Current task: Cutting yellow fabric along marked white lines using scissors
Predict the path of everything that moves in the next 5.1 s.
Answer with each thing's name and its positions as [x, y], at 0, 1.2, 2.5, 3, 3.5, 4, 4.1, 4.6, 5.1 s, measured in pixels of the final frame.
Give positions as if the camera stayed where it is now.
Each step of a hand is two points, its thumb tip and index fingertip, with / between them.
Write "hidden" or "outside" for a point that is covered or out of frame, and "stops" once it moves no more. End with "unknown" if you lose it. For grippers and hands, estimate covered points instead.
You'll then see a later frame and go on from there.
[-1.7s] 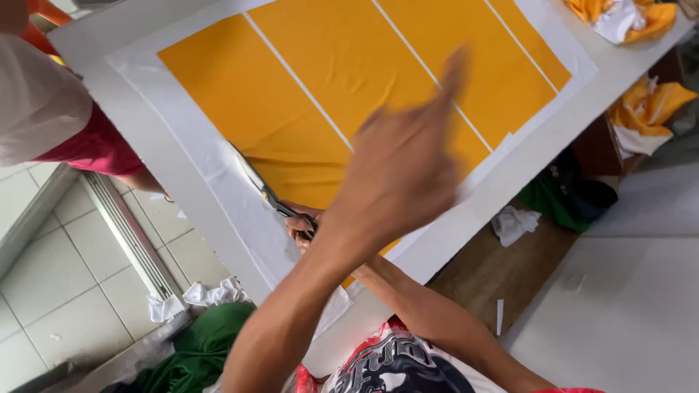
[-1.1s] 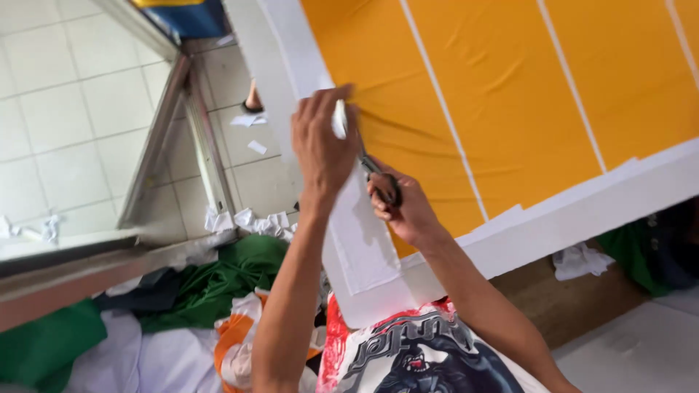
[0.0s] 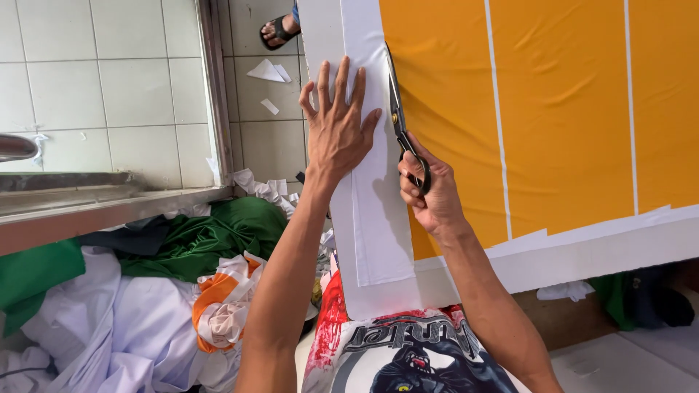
black-handled tailor scissors: [399, 127] [396, 90] [392, 50] [388, 38] [386, 15] outside outside outside outside
right hand: [409, 154]/[409, 144] [400, 122]/[396, 100] [400, 74]/[392, 70] [396, 62]/[387, 65] [392, 38]/[391, 44] [396, 16]/[404, 39] [391, 14]/[399, 36] outside/[397, 18] outside/[391, 2]

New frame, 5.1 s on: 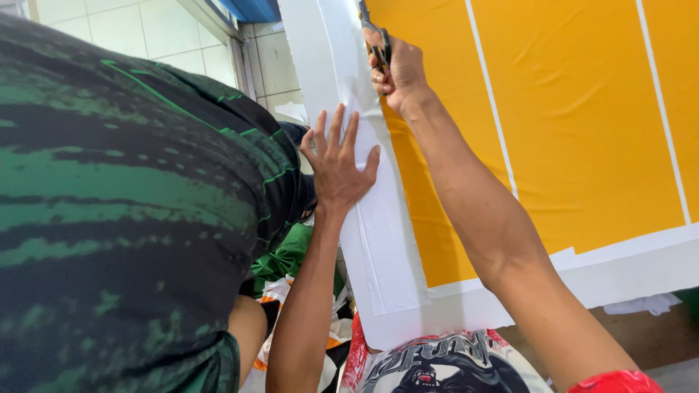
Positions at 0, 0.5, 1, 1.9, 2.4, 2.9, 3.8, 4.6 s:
black-handled tailor scissors: [367, 20] [370, 19] [665, 211] outside [697, 316] [627, 349] [583, 303] [587, 300]
white fabric strip: [377, 180] [368, 156] [362, 162] [390, 335] hidden hidden hidden hidden
left hand: [376, 146]/[358, 114] [363, 141]/[358, 132] [346, 148]/[351, 154] [409, 346]/[398, 340] [498, 285]/[489, 265] [438, 280]/[427, 272] [456, 283]/[412, 233] [459, 283]/[413, 231]
right hand: [365, 31]/[376, 48] [368, 54]/[370, 29] [608, 248]/[655, 225] outside outside outside/[643, 365] [599, 364]/[596, 325] [600, 358]/[600, 318]

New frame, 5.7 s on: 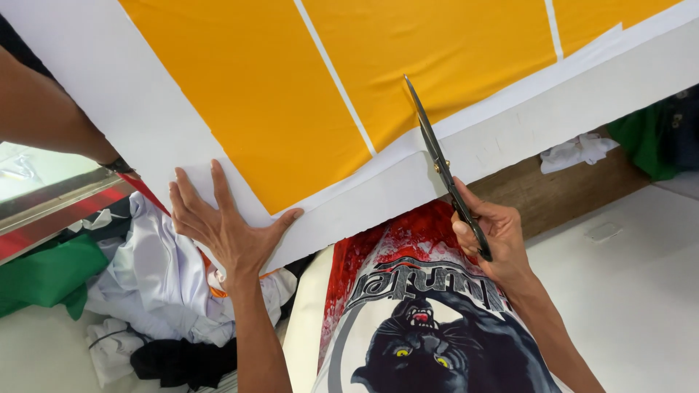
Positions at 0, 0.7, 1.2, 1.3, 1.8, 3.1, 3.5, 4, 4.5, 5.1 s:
black-handled tailor scissors: [441, 166] [434, 154] [431, 130] [430, 133] [425, 113] [412, 84] [404, 66] [397, 45] [387, 25] outside
right hand: [453, 227]/[456, 186] [445, 217]/[450, 174] [445, 194]/[446, 151] [444, 196]/[447, 153] [438, 176]/[437, 135] [428, 149]/[429, 108] [423, 130]/[421, 85] [420, 108]/[412, 65] [407, 90]/[404, 43] [389, 62]/[387, 19]

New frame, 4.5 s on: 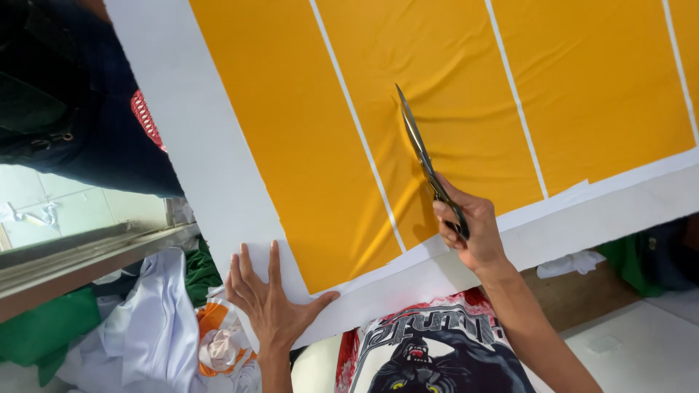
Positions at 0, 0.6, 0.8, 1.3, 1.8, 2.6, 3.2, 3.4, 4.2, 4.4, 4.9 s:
black-handled tailor scissors: [425, 162] [417, 144] [413, 132] [411, 122] [405, 108] [391, 71] [384, 55] [381, 51] [375, 30] [370, 21] [368, 12]
right hand: [437, 207]/[435, 174] [426, 188]/[425, 158] [422, 176]/[422, 145] [423, 165]/[418, 134] [417, 147]/[413, 120] [405, 101]/[402, 102] [397, 83]/[396, 86] [392, 79]/[388, 72] [386, 57]/[393, 62] [382, 47]/[395, 57] [380, 36]/[386, 41]

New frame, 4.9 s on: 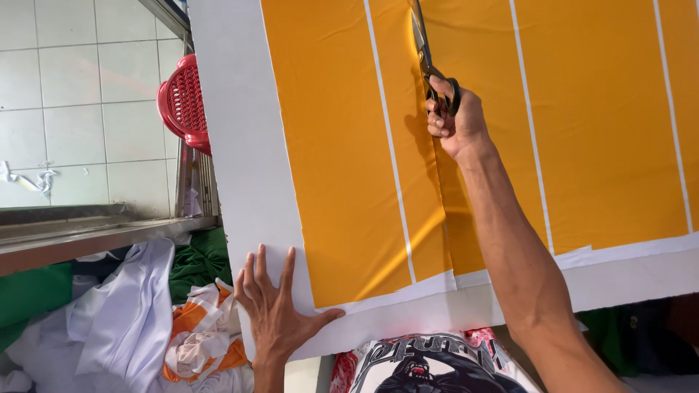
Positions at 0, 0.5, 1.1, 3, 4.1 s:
black-handled tailor scissors: [425, 59] [424, 51] [420, 44] [407, 11] outside
yellow fabric panel with one white stripe: [355, 129] [355, 129] [355, 129] hidden [530, 230]
right hand: [431, 82]/[434, 86] [428, 72]/[430, 74] [422, 66]/[416, 58] [396, 53]/[410, 27] outside

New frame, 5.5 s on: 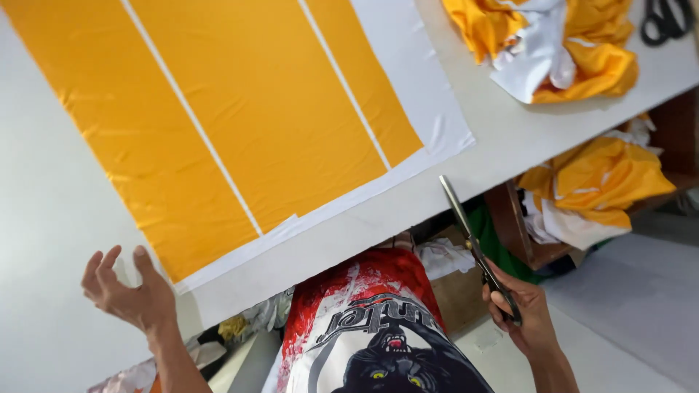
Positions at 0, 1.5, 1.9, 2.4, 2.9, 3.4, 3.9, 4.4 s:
black-handled tailor scissors: [473, 245] [455, 207] [448, 194] [441, 176] [434, 161] [429, 146] [414, 127] [411, 111]
left hand: [136, 248]/[118, 252] [197, 255]/[118, 266] [199, 253]/[121, 265] [201, 252]/[122, 263] [200, 253]/[121, 262] [201, 253]/[119, 262] [177, 252]/[121, 262] [179, 248]/[120, 259]
right hand: [494, 292]/[490, 258] [475, 250]/[471, 217] [465, 241]/[463, 206] [460, 224]/[457, 191] [454, 206]/[449, 175] [447, 189]/[444, 160] [433, 172]/[429, 145] [428, 150]/[424, 126]

